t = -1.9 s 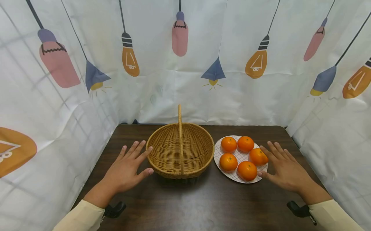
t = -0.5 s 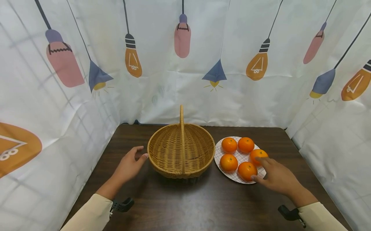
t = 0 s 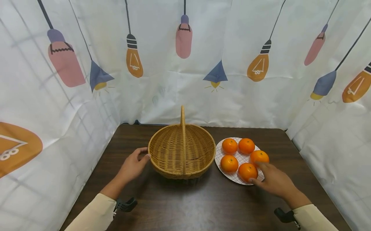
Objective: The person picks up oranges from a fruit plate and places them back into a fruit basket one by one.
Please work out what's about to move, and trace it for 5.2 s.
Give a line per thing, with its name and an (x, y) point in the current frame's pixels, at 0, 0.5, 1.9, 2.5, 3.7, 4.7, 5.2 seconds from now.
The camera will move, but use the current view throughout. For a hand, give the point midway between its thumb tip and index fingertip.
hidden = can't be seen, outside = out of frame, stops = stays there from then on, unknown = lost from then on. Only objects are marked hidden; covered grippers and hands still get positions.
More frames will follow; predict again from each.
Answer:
orange: (248, 173) (248, 173) (248, 160) (241, 152) (216, 144) (196, 146) (192, 149)
right hand: (247, 173) (246, 175) (247, 162) (239, 153) (213, 145) (193, 146) (187, 150)

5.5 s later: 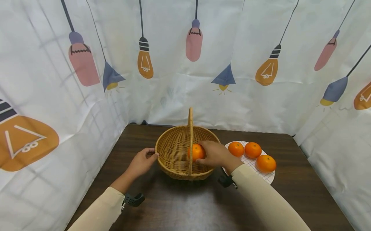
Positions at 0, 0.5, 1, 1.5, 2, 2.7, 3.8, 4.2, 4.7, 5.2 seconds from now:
orange: (196, 153) (196, 156) (196, 159) (197, 161) stops
right hand: (191, 154) (191, 158) (191, 160) (194, 157) (203, 152) (224, 154) (235, 165) (232, 168) stops

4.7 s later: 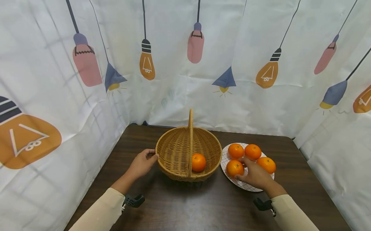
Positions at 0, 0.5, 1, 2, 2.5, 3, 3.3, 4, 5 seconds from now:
orange: (235, 169) (236, 167) (237, 161) (229, 145) (219, 144) (212, 145) (209, 145) (206, 147) (180, 155)
right hand: (232, 171) (233, 169) (235, 162) (226, 146) (216, 144) (208, 145) (204, 145) (200, 147) (201, 149)

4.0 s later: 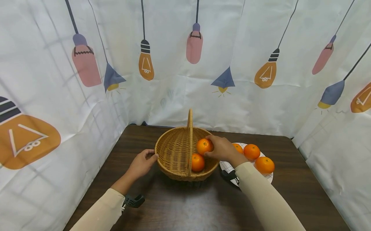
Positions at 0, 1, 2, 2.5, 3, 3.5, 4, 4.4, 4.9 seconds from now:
orange: (205, 147) (179, 155) stops
right hand: (199, 147) (200, 149) (211, 150) (220, 151) (232, 153) (244, 156) (253, 159) (258, 162) (261, 165)

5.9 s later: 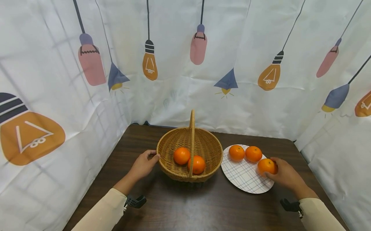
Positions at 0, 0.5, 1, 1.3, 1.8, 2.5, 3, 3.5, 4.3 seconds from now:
orange: (267, 167) (264, 160) (257, 153) (252, 150) (245, 145) (234, 143) (227, 142) (219, 142) (210, 147)
right hand: (264, 168) (260, 160) (254, 153) (249, 150) (241, 146) (229, 143) (223, 142) (214, 142) (204, 147)

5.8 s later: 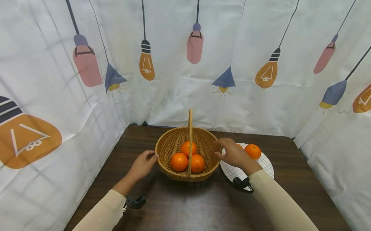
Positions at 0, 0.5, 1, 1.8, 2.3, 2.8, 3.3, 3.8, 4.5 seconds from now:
right hand: (210, 150) (217, 149) (226, 149) (242, 150) (248, 151) (250, 152) stops

